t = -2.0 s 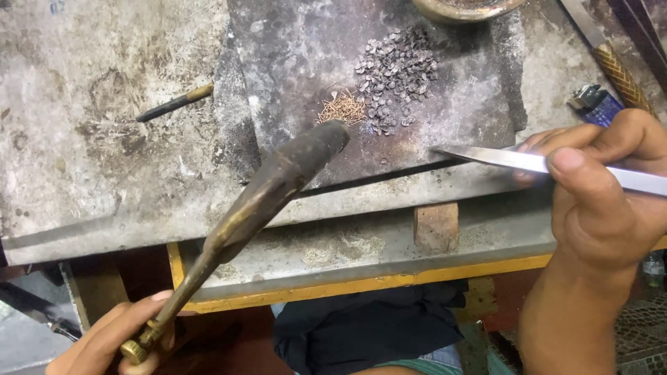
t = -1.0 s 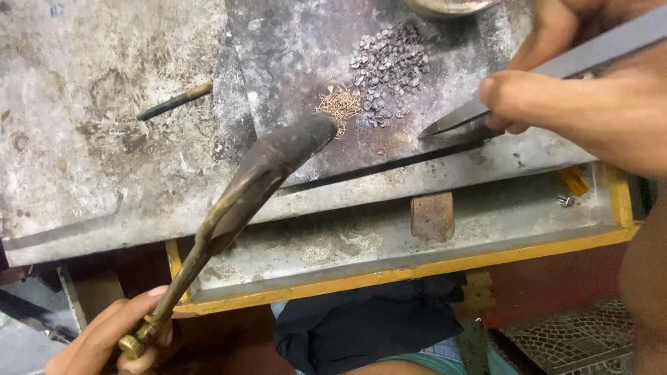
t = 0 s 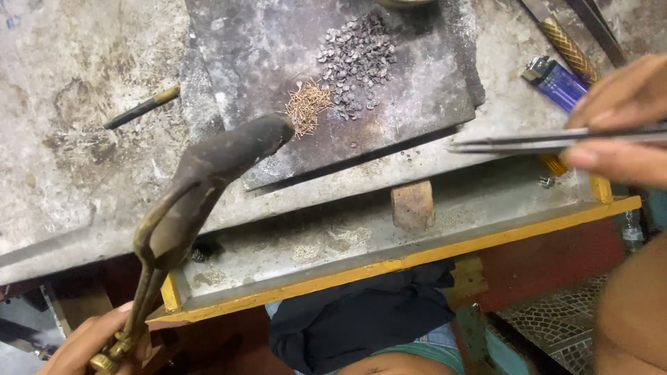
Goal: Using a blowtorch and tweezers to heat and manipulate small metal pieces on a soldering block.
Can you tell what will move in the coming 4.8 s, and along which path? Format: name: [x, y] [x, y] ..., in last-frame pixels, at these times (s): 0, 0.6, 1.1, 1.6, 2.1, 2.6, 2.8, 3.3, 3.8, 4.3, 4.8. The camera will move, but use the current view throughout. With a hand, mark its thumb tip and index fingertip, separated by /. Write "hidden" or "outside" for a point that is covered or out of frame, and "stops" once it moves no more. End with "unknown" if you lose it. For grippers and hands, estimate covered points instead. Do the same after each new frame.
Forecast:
brass blowtorch with dark nozzle: [188, 208] [186, 207] [187, 211] [190, 216] [217, 222] [254, 228] [263, 227] [289, 230] [289, 231] [289, 237] [291, 241]
long steel tweezers: [573, 140] [565, 139] [562, 146] [549, 170] [492, 163] [496, 164] [501, 164] [484, 162] [482, 162] stops
left hand: [136, 361]/[144, 300] [133, 358]/[147, 299] [128, 361]/[146, 303] [128, 372]/[133, 309] [126, 369]/[147, 306] [132, 348]/[170, 298] [131, 345]/[175, 296] [159, 336]/[186, 298] [160, 321]/[187, 292] [138, 332]/[185, 293] [144, 342]/[184, 296]
right hand: [569, 144]/[560, 161] [528, 144]/[539, 149] [519, 161]/[543, 164] [516, 173]/[601, 145] [463, 147]/[487, 157] [460, 156]/[489, 159] [464, 160]/[495, 159] [457, 163]/[490, 161] [467, 166]/[493, 159] [471, 169]/[485, 167] [472, 167]/[487, 170]

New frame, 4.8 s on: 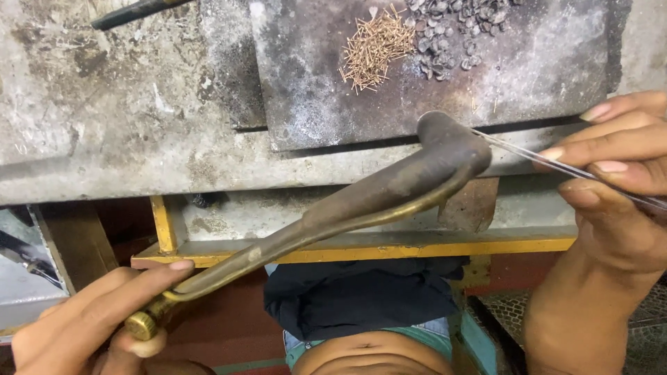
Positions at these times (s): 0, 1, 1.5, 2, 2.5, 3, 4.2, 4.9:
brass blowtorch with dark nozzle: [317, 220] [321, 216] [316, 219] [313, 218] [300, 221] [274, 220] [184, 151] [203, 160]
long steel tweezers: [586, 176] [586, 178] [585, 179] [585, 180] [580, 180] [578, 180] outside [642, 159]
left hand: [131, 315]/[182, 266] [140, 291]/[192, 264] [134, 306]/[187, 265] [134, 308]/[189, 263] [129, 328]/[178, 263] [121, 325]/[164, 264] [133, 288]/[142, 243] [118, 312]/[128, 249]
right hand: [573, 179]/[594, 188] [575, 179]/[590, 191] [570, 182]/[588, 196] [572, 182]/[596, 192] [569, 185]/[595, 189] [569, 185]/[591, 188] outside [573, 153]/[625, 146]

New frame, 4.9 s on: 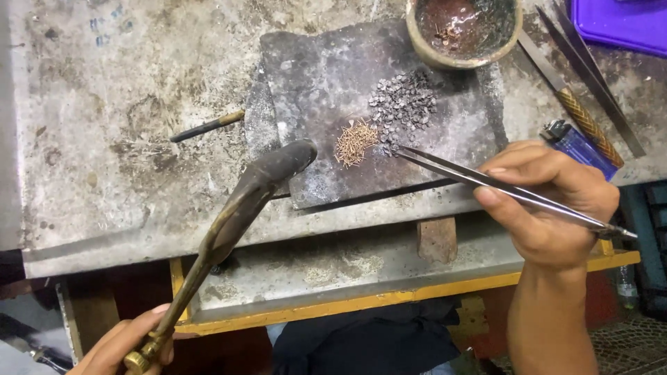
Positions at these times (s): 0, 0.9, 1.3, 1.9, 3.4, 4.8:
brass blowtorch with dark nozzle: [229, 227] [230, 224] [296, 258] [320, 254] [311, 264] [292, 277]
long steel tweezers: [513, 191] [525, 201] [519, 205] [509, 206] [501, 206] [494, 210]
small gray metal disc: [394, 149] [394, 170] [393, 181] stops
left hand: [157, 364]/[169, 305] [161, 355]/[180, 299] [191, 355]/[221, 304] [200, 330]/[239, 293] [194, 346]/[229, 297] [173, 373]/[211, 307]
right hand: [479, 191]/[503, 185] [481, 199]/[503, 191] [487, 210]/[511, 196] [493, 216]/[501, 197] [484, 219]/[497, 198] [486, 224]/[491, 203]

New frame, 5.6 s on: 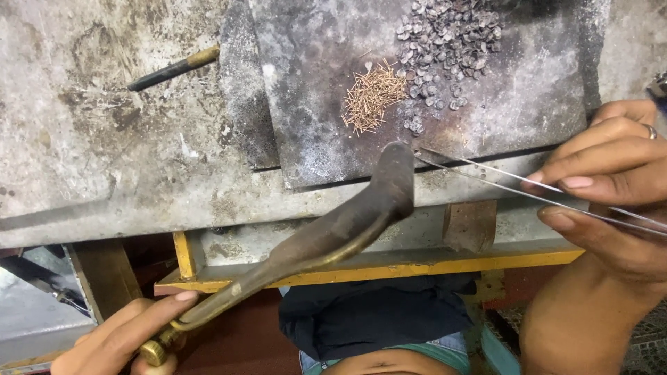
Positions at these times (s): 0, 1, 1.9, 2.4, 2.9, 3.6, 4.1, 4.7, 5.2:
brass blowtorch with dark nozzle: [289, 253] [270, 240] [258, 228] [308, 253] [311, 246] stops
long steel tweezers: [558, 198] [624, 164] [568, 61] [602, 188] [582, 191] [573, 190] [571, 187] stops
left hand: [154, 351]/[192, 290] [161, 349]/[178, 287] [137, 348]/[171, 291] [147, 345]/[197, 304] [166, 331]/[204, 295] [179, 323]/[202, 296] [149, 346]/[199, 302] [148, 344]/[200, 300] [153, 339]/[203, 298]
right hand: [549, 207]/[558, 190] [649, 166]/[653, 169] [573, 71]/[572, 84] [584, 200]/[632, 186] [570, 197]/[608, 189] [576, 199]/[597, 191] [577, 194]/[591, 189] stops

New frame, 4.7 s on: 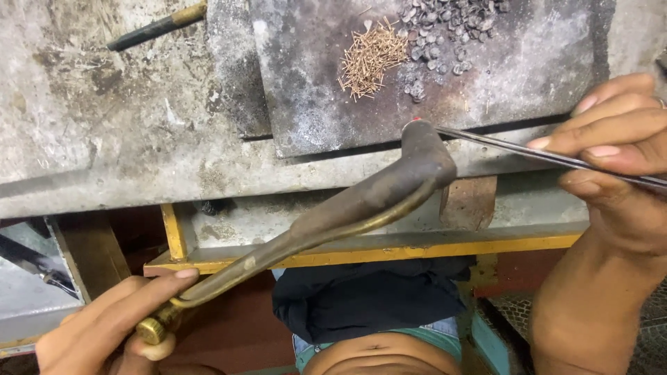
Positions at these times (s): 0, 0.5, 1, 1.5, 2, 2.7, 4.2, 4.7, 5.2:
brass blowtorch with dark nozzle: [304, 225] [307, 223] [308, 222] [308, 222] [308, 223] [288, 229] [222, 182] [234, 179] [235, 179]
long steel tweezers: [570, 161] [569, 160] [567, 160] [568, 162] [566, 163] [566, 166] hidden [629, 143] [614, 142]
left hand: [134, 318]/[189, 274] [139, 312]/[192, 272] [155, 304]/[193, 270] [151, 301]/[196, 269] [151, 306]/[192, 269] [132, 333]/[184, 273] [144, 321]/[150, 265] [130, 327]/[156, 260] [135, 315]/[163, 257]
right hand: [576, 170]/[596, 164] [578, 171]/[591, 164] [575, 169]/[589, 163] [576, 169]/[585, 166] [572, 164]/[575, 167] [574, 171]/[590, 167] unknown

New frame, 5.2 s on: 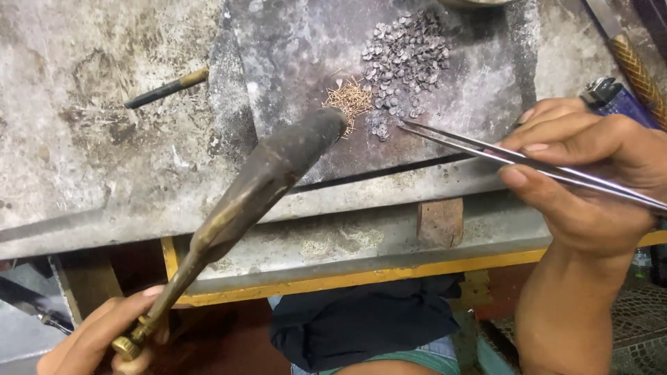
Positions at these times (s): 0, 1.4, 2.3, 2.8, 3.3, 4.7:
brass blowtorch with dark nozzle: [231, 211] [314, 233] [253, 225] [249, 223] [243, 224] [256, 229]
long steel tweezers: [537, 166] [554, 154] [567, 169] [574, 160] [572, 160] [576, 84]
small gray metal disc: [400, 123] [404, 145] hidden hidden hidden hidden
left hand: [141, 342]/[167, 285] [184, 327]/[213, 283] [140, 348]/[175, 289] [142, 352]/[167, 292] [149, 358]/[166, 292] [155, 350]/[176, 294]
right hand: [502, 166]/[544, 161] [574, 150]/[577, 152] [584, 158]/[604, 154] [589, 152]/[608, 151] [585, 150]/[611, 148] [583, 59]/[584, 86]

